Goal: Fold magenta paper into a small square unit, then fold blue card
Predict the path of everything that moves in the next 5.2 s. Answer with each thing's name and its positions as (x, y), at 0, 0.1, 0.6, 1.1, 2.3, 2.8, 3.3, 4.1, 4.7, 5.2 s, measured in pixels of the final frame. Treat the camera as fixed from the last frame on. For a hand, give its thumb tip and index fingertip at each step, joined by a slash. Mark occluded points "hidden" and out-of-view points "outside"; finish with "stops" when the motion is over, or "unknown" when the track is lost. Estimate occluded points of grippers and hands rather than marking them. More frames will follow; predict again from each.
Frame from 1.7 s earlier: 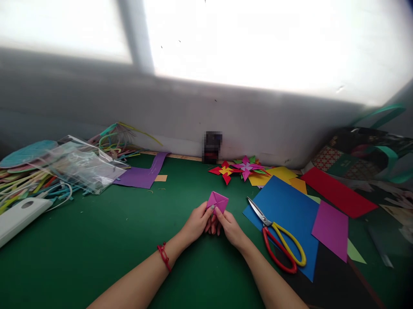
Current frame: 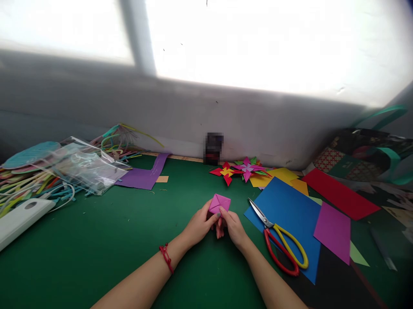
left hand: (219, 212)/(219, 200) (219, 212)/(220, 203) (213, 206)/(213, 210) (214, 207)/(211, 193) (214, 208)/(212, 194) (214, 209)/(211, 195) (214, 210)/(212, 197) (213, 209)/(211, 197) (212, 204)/(216, 208) (218, 208)/(217, 222)
right hand: (222, 207)/(219, 226) (222, 206)/(221, 225) (224, 206)/(223, 220) (227, 205)/(227, 221) (217, 208)/(214, 214) (217, 208)/(216, 218) (218, 208)/(217, 219) (217, 210)/(217, 220) (214, 212)/(214, 225) (224, 205)/(222, 217)

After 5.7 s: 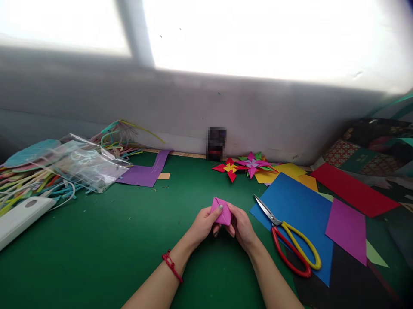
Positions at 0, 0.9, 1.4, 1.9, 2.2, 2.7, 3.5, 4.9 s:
small folded magenta paper square: (222, 211) (224, 212) (224, 213) (226, 209) (224, 208) (218, 207) (228, 194) (215, 185)
left hand: (221, 207)/(221, 222) (223, 207)/(226, 235) (222, 207)/(220, 236) (221, 205)/(223, 234) (219, 202)/(222, 228) (208, 196)/(218, 218) (203, 194)/(206, 194) (210, 197)/(215, 205)
right hand: (228, 204)/(227, 218) (229, 202)/(226, 218) (228, 203)/(228, 220) (232, 201)/(229, 216) (230, 201)/(226, 217) (222, 213)/(219, 207) (230, 201)/(229, 203) (279, 232)/(279, 217)

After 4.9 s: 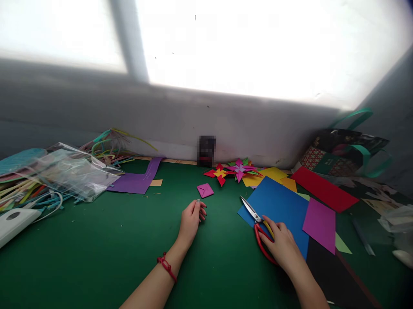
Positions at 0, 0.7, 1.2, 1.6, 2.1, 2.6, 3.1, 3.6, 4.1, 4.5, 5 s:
scissors with red and yellow handles: (261, 227) (288, 219) (283, 216) (282, 219) (285, 220) stops
blue card sheet: (277, 210) (277, 210) (280, 210) (233, 184) (213, 181) (218, 186) (219, 189) (217, 189) (226, 195) (233, 193) (230, 193)
left hand: (200, 200)/(205, 208) (243, 214)/(242, 208) (266, 219)/(262, 221) (212, 201)/(211, 210) (190, 204)/(191, 210) (192, 203)/(193, 211) (190, 202)/(192, 196) (191, 203)/(190, 194) (211, 221)/(212, 208) (226, 242)/(225, 221) (217, 227)/(216, 230)
right hand: (263, 230)/(263, 217) (286, 219)/(289, 215) (285, 216)/(286, 213) (284, 219)/(288, 214) (257, 222)/(263, 207) (263, 204)/(251, 204) (239, 205)/(255, 192) (249, 212)/(235, 199) (245, 207)/(235, 199) (241, 206)/(241, 195) (233, 213)/(237, 194)

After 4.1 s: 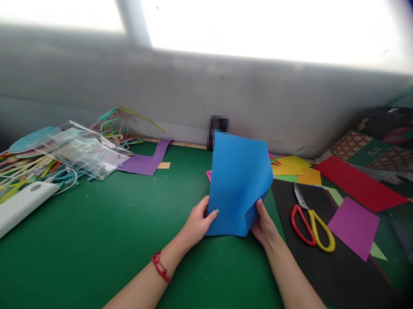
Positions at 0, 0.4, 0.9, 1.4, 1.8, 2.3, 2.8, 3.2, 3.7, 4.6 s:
blue card sheet: (238, 183) (246, 181) (243, 181) (234, 187) (229, 193) (236, 189) (235, 186) (233, 186) (239, 182) (244, 181)
left hand: (220, 209)/(221, 195) (236, 233)/(236, 211) (226, 216)/(226, 219) (226, 215)/(224, 219) (216, 203)/(214, 205) (215, 203)/(212, 190) (223, 210)/(224, 210) (220, 207)/(216, 215) (217, 204)/(215, 213) (216, 203)/(216, 210)
right hand: (259, 197)/(247, 188) (256, 196)/(255, 184) (246, 203)/(251, 183) (243, 202)/(245, 186) (240, 208)/(235, 189) (237, 202)/(241, 188) (236, 204)/(238, 188) (233, 212)/(233, 191) (228, 219)/(225, 199) (232, 209)/(228, 196)

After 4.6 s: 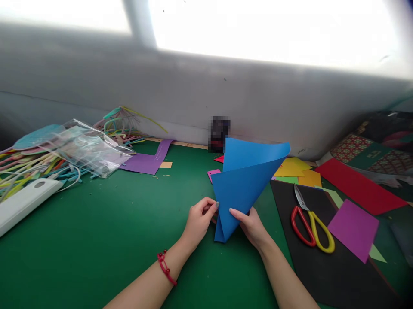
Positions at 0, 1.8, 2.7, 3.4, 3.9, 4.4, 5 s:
blue card sheet: (245, 181) (274, 232) (275, 232) (275, 233) (280, 234) (301, 235) (301, 241)
left hand: (218, 202)/(217, 209) (235, 226)/(225, 237) (236, 228)/(228, 237) (237, 229)/(226, 239) (236, 228)/(233, 234) (235, 229)/(233, 226) (225, 211)/(230, 210)
right hand: (233, 208)/(229, 196) (246, 201)/(230, 200) unknown

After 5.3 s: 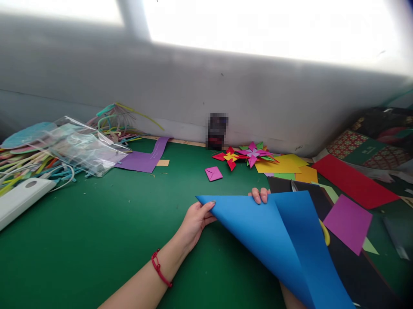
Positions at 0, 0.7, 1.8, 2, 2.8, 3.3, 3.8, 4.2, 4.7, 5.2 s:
blue card sheet: (279, 239) (234, 242) (230, 239) (228, 237) (228, 233) (233, 230) (225, 198) (226, 198) (228, 200) (242, 208)
left hand: (214, 200)/(218, 201) (206, 197)/(203, 187) (204, 194)/(199, 185) (204, 193)/(198, 185) (204, 192)/(197, 185) (209, 188)/(209, 181) (213, 168)/(208, 160) (212, 168)/(206, 160) (215, 168)/(209, 162) (205, 165)/(206, 161)
right hand: (274, 195)/(258, 202) (254, 191)/(238, 194) (229, 200)/(230, 205) (232, 197)/(231, 204) (232, 200)/(230, 197) (242, 190)/(240, 193) (252, 171)/(254, 174) (251, 173)/(252, 175) (254, 171)/(252, 175) (269, 173)/(264, 177)

